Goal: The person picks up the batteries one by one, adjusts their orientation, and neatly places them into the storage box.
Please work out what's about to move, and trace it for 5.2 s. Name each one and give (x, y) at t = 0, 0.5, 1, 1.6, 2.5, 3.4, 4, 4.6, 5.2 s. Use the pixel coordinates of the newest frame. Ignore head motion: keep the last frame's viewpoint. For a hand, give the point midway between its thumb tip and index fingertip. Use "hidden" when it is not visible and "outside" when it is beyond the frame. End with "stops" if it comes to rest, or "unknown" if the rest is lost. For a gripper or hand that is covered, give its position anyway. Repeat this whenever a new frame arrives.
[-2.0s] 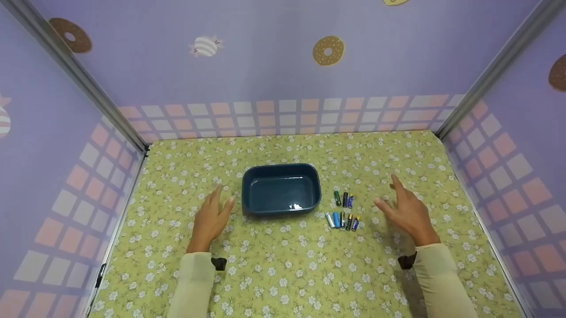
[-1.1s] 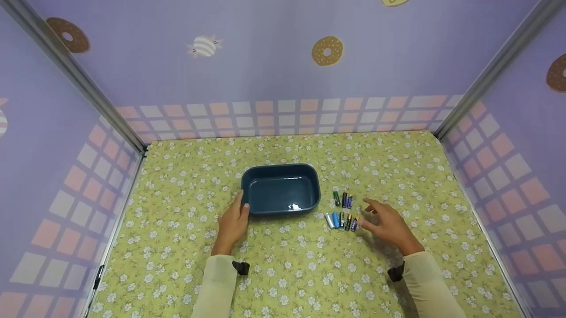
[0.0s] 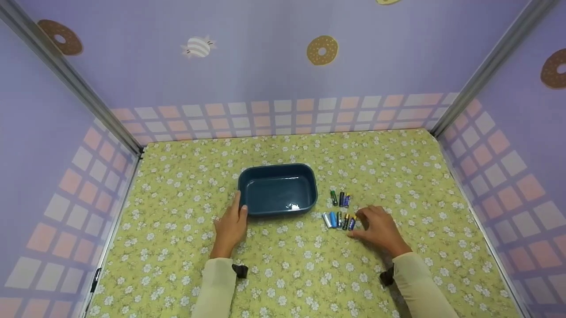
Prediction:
blue battery with yellow tip: (352, 223) (353, 222) (353, 220) (349, 213) (323, 191) (285, 178) (266, 178) (250, 183) (251, 194)
right hand: (348, 221) (348, 220) (349, 219) (344, 211) (318, 189) (282, 177) (262, 178) (247, 181) (247, 192)

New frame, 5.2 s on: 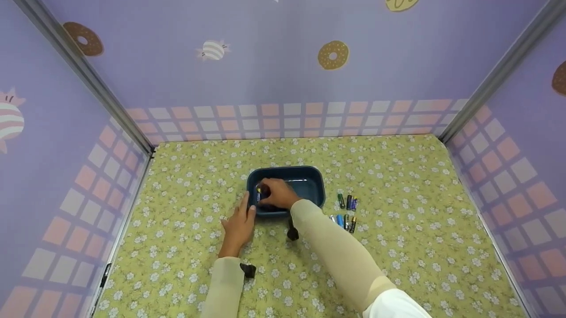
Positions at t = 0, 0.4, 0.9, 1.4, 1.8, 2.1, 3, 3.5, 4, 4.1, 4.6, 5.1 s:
right hand: (256, 192) (255, 194) (255, 195) (254, 195) (256, 193) (262, 185) (323, 157) (349, 169) (353, 184) (353, 186) (351, 196) (350, 199)

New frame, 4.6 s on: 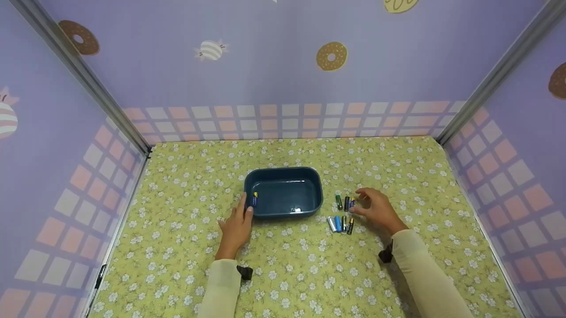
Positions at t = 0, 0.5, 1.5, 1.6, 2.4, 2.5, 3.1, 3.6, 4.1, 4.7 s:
purple-blue battery with yellow tip: (351, 205) (351, 205) (352, 204) (352, 204) (351, 203) (350, 201) (339, 193) (328, 186) (315, 178) (295, 177)
right hand: (349, 197) (348, 201) (347, 202) (347, 202) (346, 200) (345, 199) (335, 190) (324, 183) (310, 176) (290, 176)

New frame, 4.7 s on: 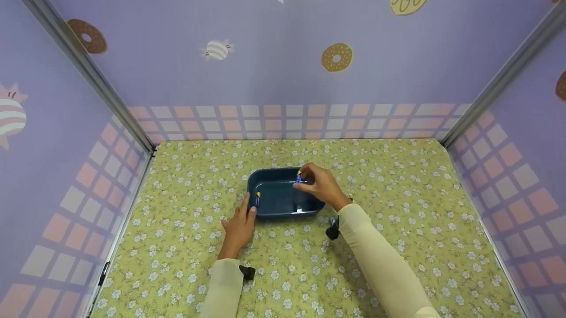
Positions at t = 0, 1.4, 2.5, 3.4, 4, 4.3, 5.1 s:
purple-blue battery with yellow tip: (299, 178) (268, 190) (260, 198) stops
right hand: (293, 176) (264, 189) (256, 196) (256, 197) (258, 195) (263, 184) (305, 162)

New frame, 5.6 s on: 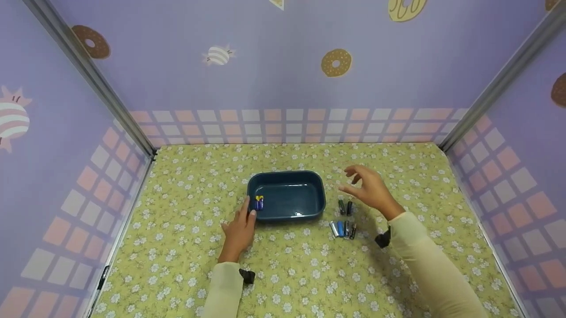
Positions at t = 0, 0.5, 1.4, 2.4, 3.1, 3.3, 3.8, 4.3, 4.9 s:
black and gold battery: (353, 231) (353, 231) (353, 231) (353, 231) (354, 229) (354, 229) (353, 228) (350, 224) (334, 210)
right hand: (338, 176) (352, 195) (348, 223) (347, 230) (347, 228) (347, 228) (348, 228) (345, 221) (328, 208)

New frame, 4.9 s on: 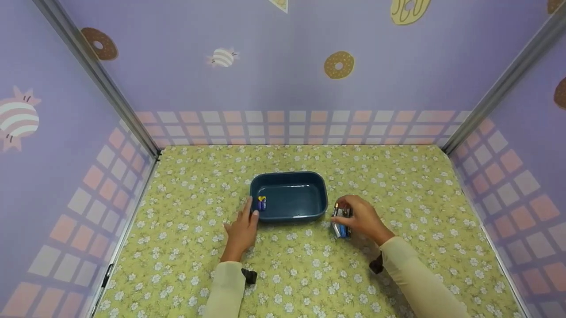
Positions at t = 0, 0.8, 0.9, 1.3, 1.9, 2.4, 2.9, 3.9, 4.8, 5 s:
black and gold battery: (336, 210) (310, 193) (306, 191) (294, 188) (279, 187) (273, 191) (270, 195) (267, 202) stops
right hand: (330, 209) (304, 192) (301, 190) (290, 186) (275, 186) (269, 189) (265, 194) (263, 198) stops

